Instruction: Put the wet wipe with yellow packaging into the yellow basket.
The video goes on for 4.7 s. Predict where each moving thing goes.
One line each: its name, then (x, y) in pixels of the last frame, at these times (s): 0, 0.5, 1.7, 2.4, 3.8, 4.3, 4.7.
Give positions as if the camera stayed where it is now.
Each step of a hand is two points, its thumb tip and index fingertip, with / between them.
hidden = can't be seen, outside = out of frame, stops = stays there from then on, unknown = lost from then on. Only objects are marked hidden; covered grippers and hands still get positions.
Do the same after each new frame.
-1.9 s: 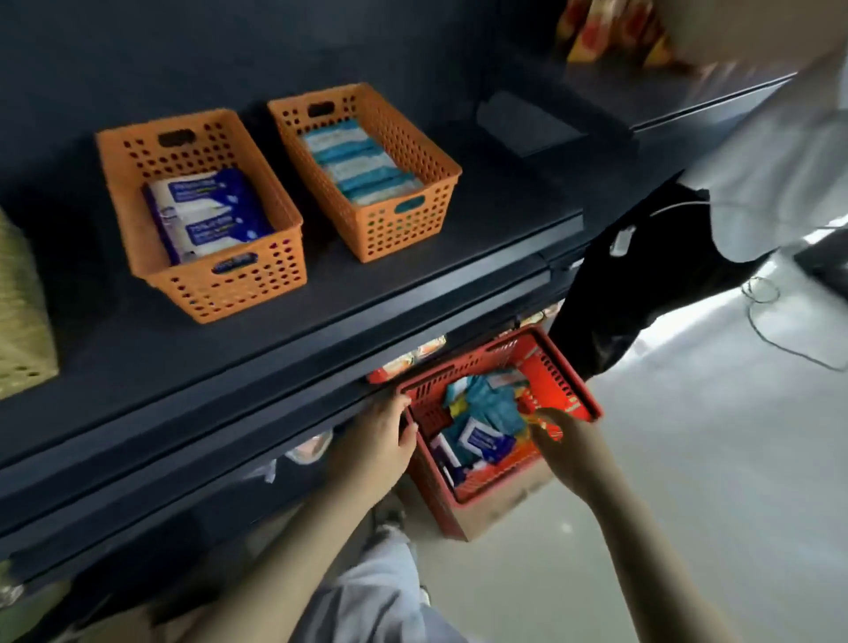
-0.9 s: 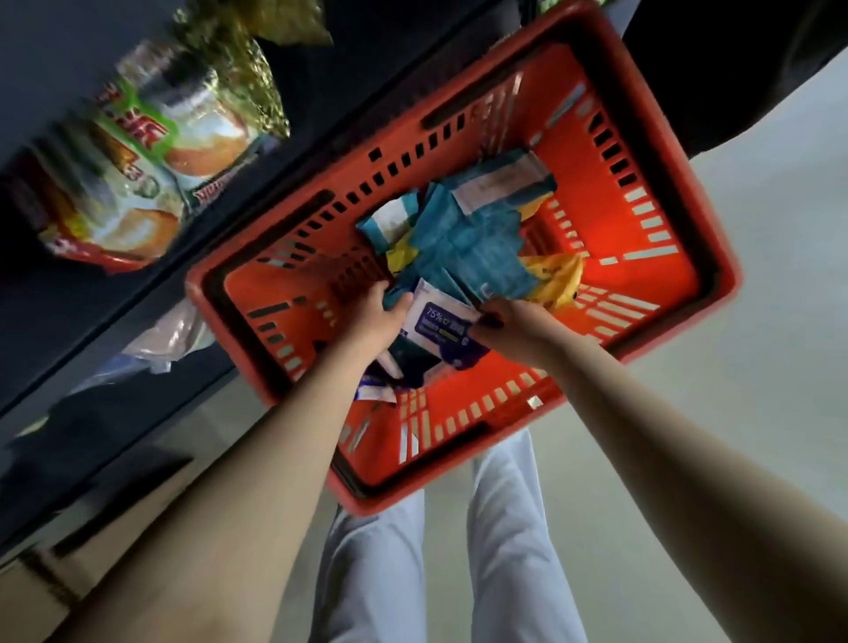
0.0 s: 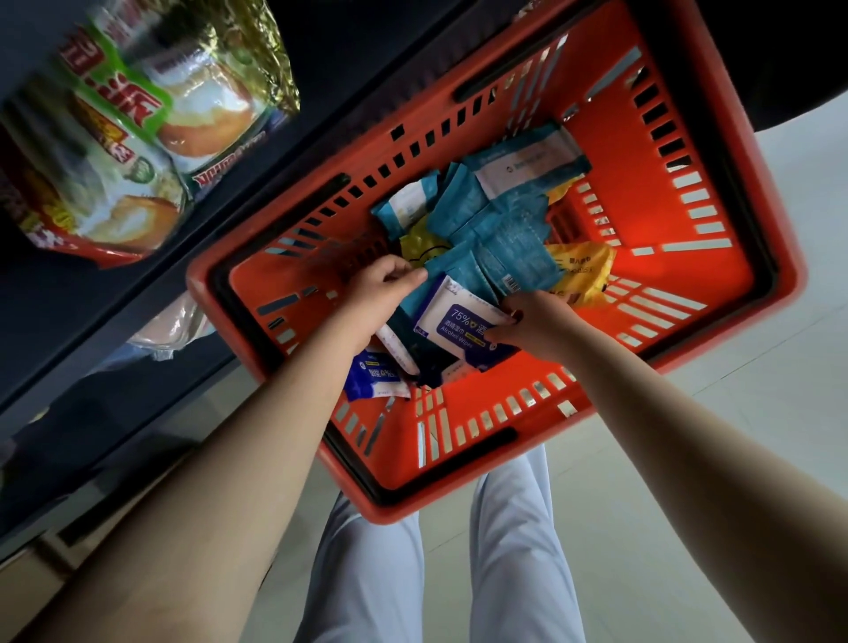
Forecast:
blue and white alcohol wipes pack: (464, 326) (543, 284) hidden hidden hidden hidden hidden
teal wet wipes pack: (453, 269) (394, 219) hidden hidden hidden hidden hidden
left hand: (424, 270)/(417, 274) (340, 212)/(327, 219) unknown
right hand: (487, 330)/(498, 316) (573, 282)/(582, 263) unknown

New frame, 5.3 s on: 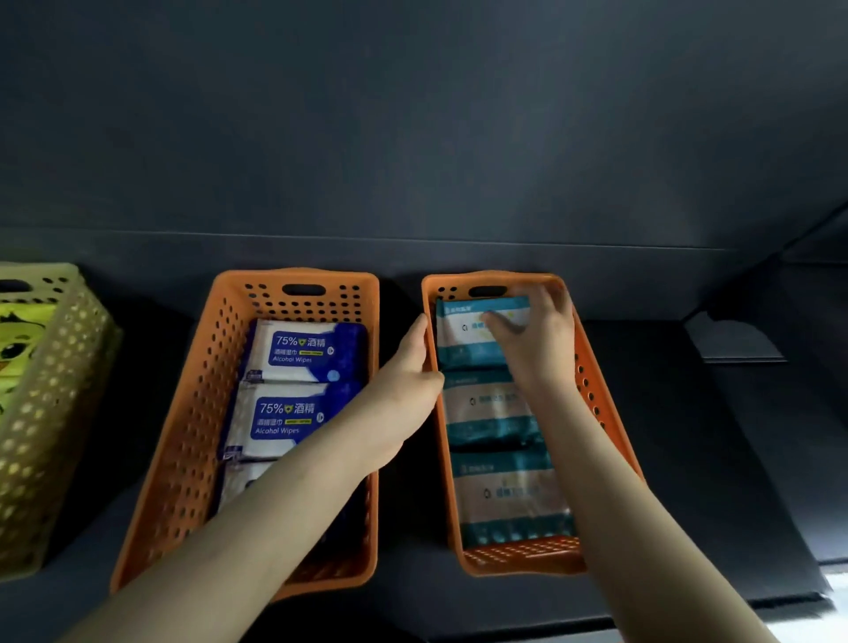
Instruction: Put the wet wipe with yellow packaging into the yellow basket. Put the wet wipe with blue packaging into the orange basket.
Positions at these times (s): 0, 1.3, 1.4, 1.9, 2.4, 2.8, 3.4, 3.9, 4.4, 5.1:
teal wet wipes pack: hidden hidden hidden outside outside outside outside outside outside (543, 471)
teal wet wipes pack: hidden hidden hidden outside outside outside outside outside outside (275, 495)
left hand: (444, 373)/(427, 308) outside outside outside outside outside/(474, 639) outside outside outside (220, 378)/(331, 434)
right hand: (487, 312)/(512, 289) outside outside outside outside outside outside outside outside (602, 454)/(588, 443)

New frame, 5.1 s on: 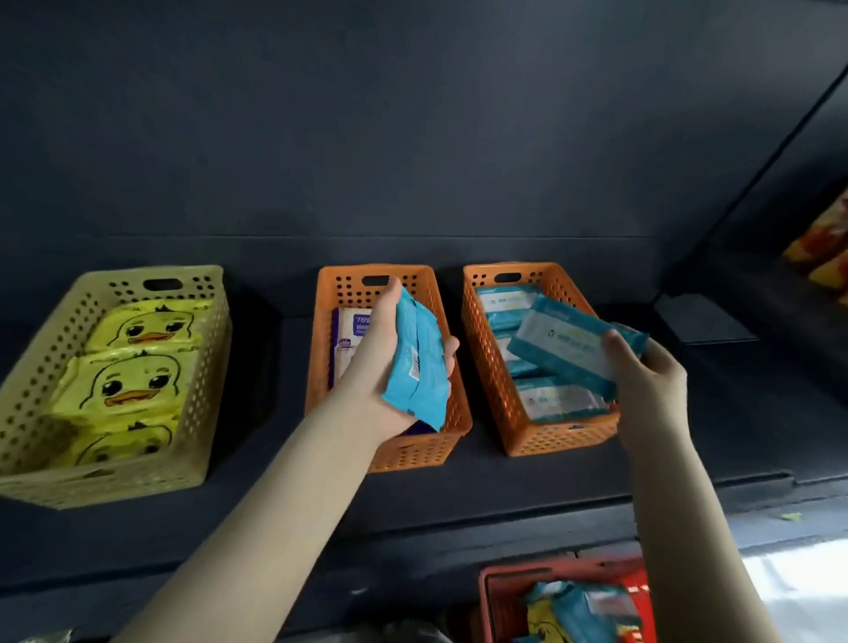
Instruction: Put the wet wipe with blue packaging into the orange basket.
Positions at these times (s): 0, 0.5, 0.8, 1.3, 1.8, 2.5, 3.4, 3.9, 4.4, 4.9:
teal wet wipes pack: (575, 346) (526, 344) (520, 344) (533, 347) stops
teal wet wipes pack: (417, 359) (449, 307) (451, 296) (484, 298) (559, 390) (552, 399) (565, 393) stops
left hand: (400, 274)/(447, 324) (438, 280)/(445, 289) (424, 279)/(422, 277) (464, 302)/(462, 289) (502, 325)/(476, 295) (497, 342)/(489, 298) outside outside outside/(509, 628) outside
right hand: (609, 333)/(599, 334) (521, 331)/(540, 319) (512, 342)/(543, 305) (536, 284)/(517, 296) (558, 382)/(551, 358) (554, 402)/(540, 373) outside outside (601, 641)/(601, 638) outside

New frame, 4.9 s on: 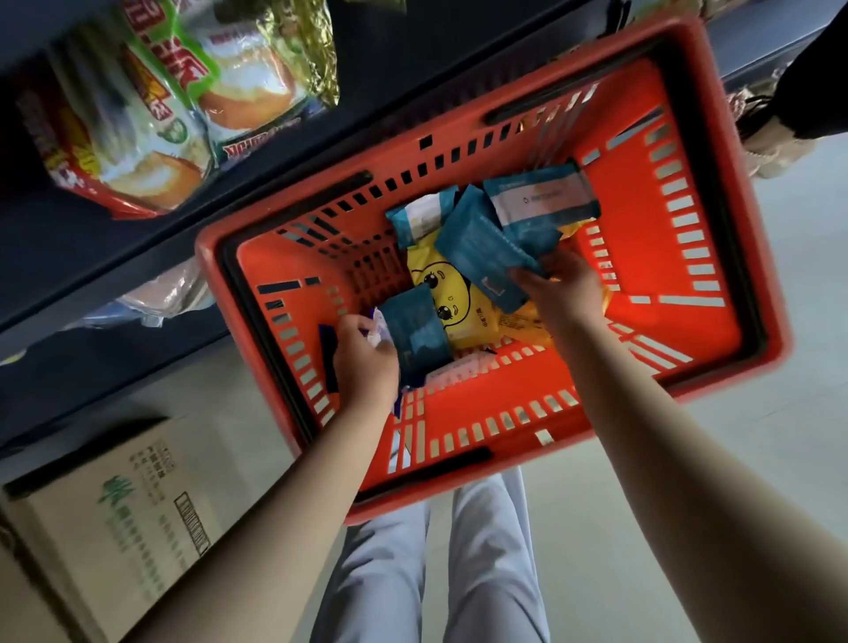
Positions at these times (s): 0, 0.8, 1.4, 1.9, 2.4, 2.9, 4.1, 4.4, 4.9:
teal wet wipes pack: (485, 249) hidden (184, 376) (184, 376) (184, 376) (184, 376) (227, 409) (169, 496) hidden
blue and white alcohol wipes pack: (380, 334) hidden hidden hidden outside (165, 529) (239, 487) (185, 576) hidden

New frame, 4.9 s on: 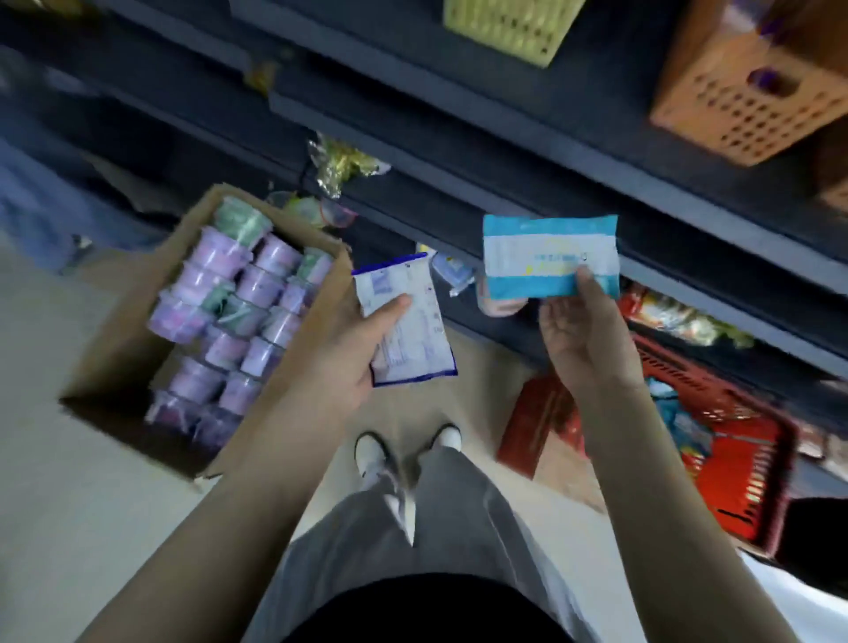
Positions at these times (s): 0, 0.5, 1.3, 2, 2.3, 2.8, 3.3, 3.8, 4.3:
teal wet wipes pack: (550, 256) outside outside outside outside stops
blue and white alcohol wipes pack: (405, 320) (782, 24) outside outside outside outside outside outside outside
left hand: (408, 301)/(402, 289) outside outside outside outside outside outside outside outside
right hand: (587, 275)/(568, 263) outside outside outside outside outside outside outside outside

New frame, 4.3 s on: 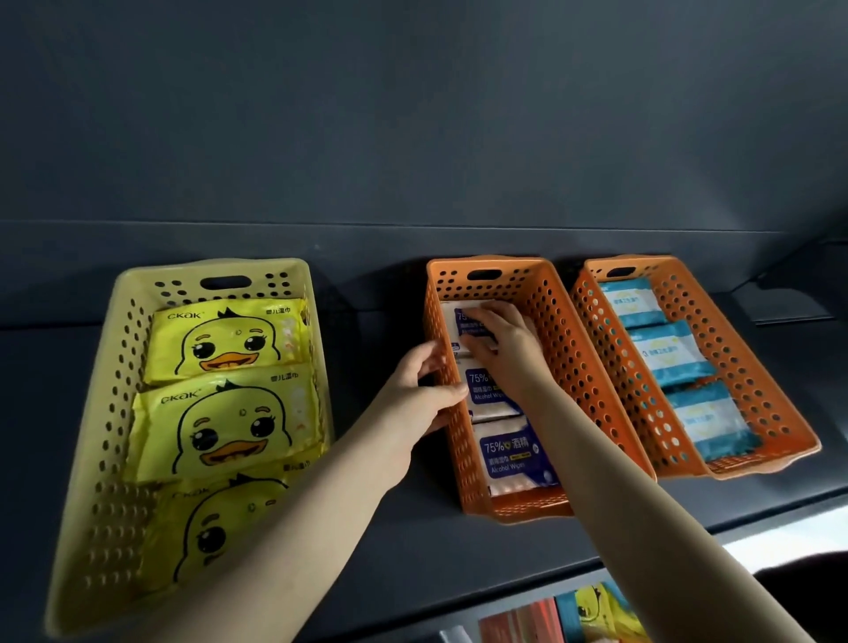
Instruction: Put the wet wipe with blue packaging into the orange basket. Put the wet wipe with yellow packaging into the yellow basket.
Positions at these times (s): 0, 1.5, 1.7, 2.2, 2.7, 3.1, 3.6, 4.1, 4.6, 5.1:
teal wet wipes pack: hidden (673, 573) (673, 573) (641, 562) (655, 576) (777, 642) outside outside (827, 462) (643, 296)
teal wet wipes pack: (560, 610) (560, 610) (560, 610) (562, 620) (573, 620) outside outside outside (683, 546) (595, 324)
left hand: (463, 383)/(442, 336) outside (619, 638)/(596, 613) (567, 615)/(552, 596) (583, 609)/(570, 600) (712, 632)/(683, 618) outside outside (678, 525)/(628, 482) (582, 290)/(564, 293)
right hand: (465, 336)/(467, 310) outside outside (636, 572)/(630, 574) (646, 581)/(647, 582) (760, 641)/(755, 626) outside outside outside (680, 286)/(679, 279)

